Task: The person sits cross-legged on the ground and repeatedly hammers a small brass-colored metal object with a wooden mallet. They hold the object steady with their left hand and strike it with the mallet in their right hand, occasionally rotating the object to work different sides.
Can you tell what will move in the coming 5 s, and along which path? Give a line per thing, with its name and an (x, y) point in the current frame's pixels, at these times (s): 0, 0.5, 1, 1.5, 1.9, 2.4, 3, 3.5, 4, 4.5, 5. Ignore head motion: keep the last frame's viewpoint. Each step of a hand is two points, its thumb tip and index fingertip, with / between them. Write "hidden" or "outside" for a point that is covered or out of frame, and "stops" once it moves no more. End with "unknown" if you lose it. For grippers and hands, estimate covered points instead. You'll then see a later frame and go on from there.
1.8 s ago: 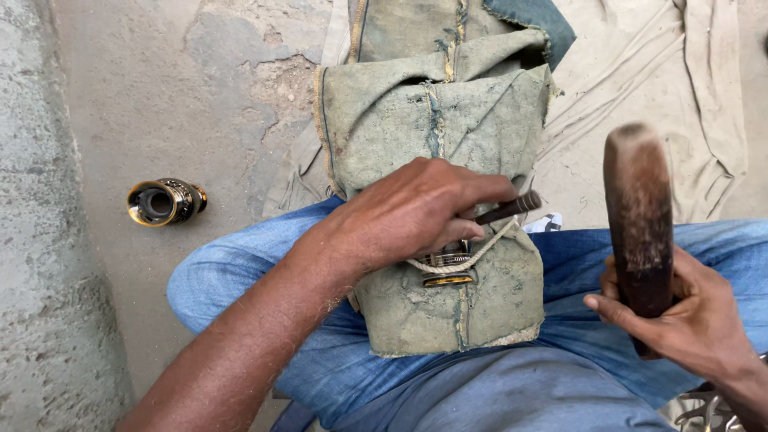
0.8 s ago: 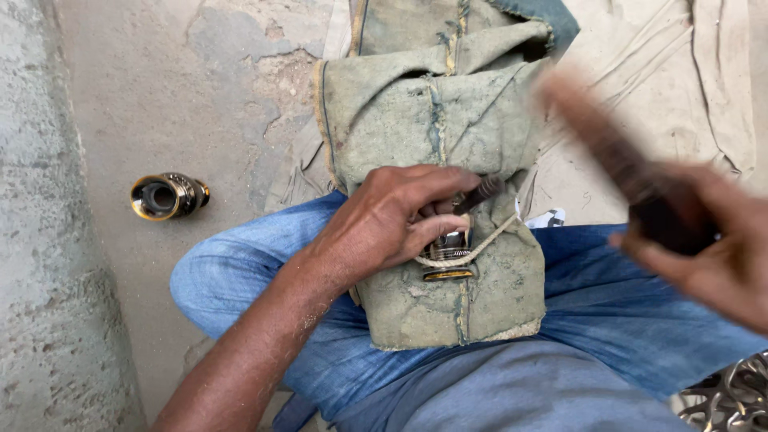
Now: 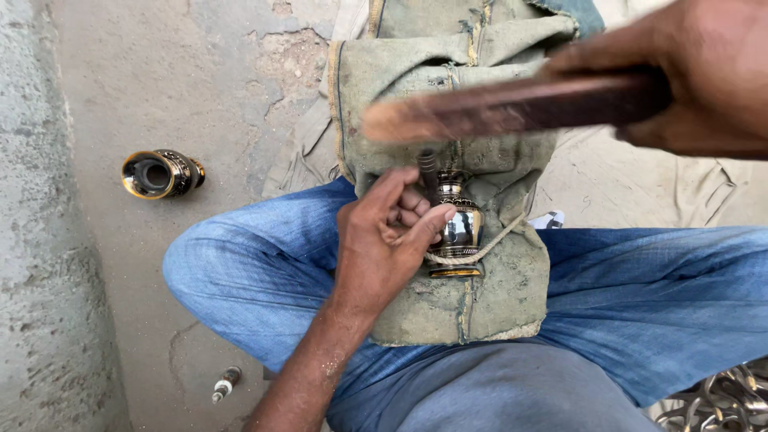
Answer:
dark wooden mallet stick: (522, 106) (414, 79) (687, 92) (638, 255) (596, 232) (632, 50) (636, 35) (443, 37) (527, 50) (597, 162) (695, 236)
dark metal chisel: (430, 179) (406, 196) (483, 166) (521, 205) (508, 199) (452, 160) (408, 187) (409, 185) (439, 163) (498, 174) (522, 209)
left hand: (449, 212)/(431, 176) (436, 214)/(410, 199) (483, 206)/(482, 154) (495, 228)/(536, 190) (489, 226)/(520, 191) (460, 199)/(451, 159) (444, 195)/(415, 195) (443, 198)/(415, 194) (459, 192)/(438, 163) (493, 207)/(495, 158) (500, 236)/(529, 197)
right hand: (604, 129)/(543, 62) (519, 84)/(494, 31) (630, 148)/(653, 70) (578, 304)/(598, 284) (587, 287)/(612, 251) (632, 151)/(604, 79) (605, 107)/(553, 37) (580, 82)/(545, 7) (638, 117)/(579, 50) (638, 210)/(617, 151) (611, 256)/(635, 240)

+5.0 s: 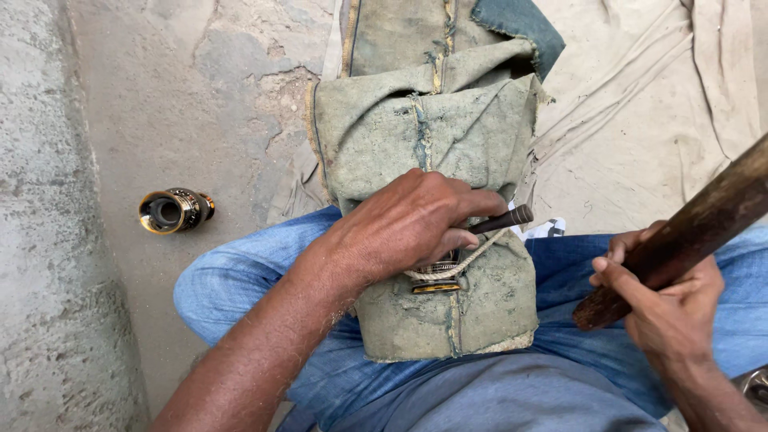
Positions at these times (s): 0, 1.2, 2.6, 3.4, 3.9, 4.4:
dark wooden mallet stick: (684, 238) (660, 302) (493, 124) (623, 172) (681, 241) (595, 268)
dark metal chisel: (497, 222) (296, 232) (407, 208) (486, 207) (508, 247) (506, 270)
left hand: (478, 250)/(503, 211) (318, 243)/(293, 226) (433, 223)/(406, 207) (478, 239)/(484, 197) (481, 261)/(510, 234) (475, 247)/(518, 256)
right hand: (602, 262)/(625, 245) (513, 281)/(534, 267) (600, 119)/(537, 76) (610, 257)/(616, 216) (579, 275)/(597, 261) (571, 256)/(589, 243)

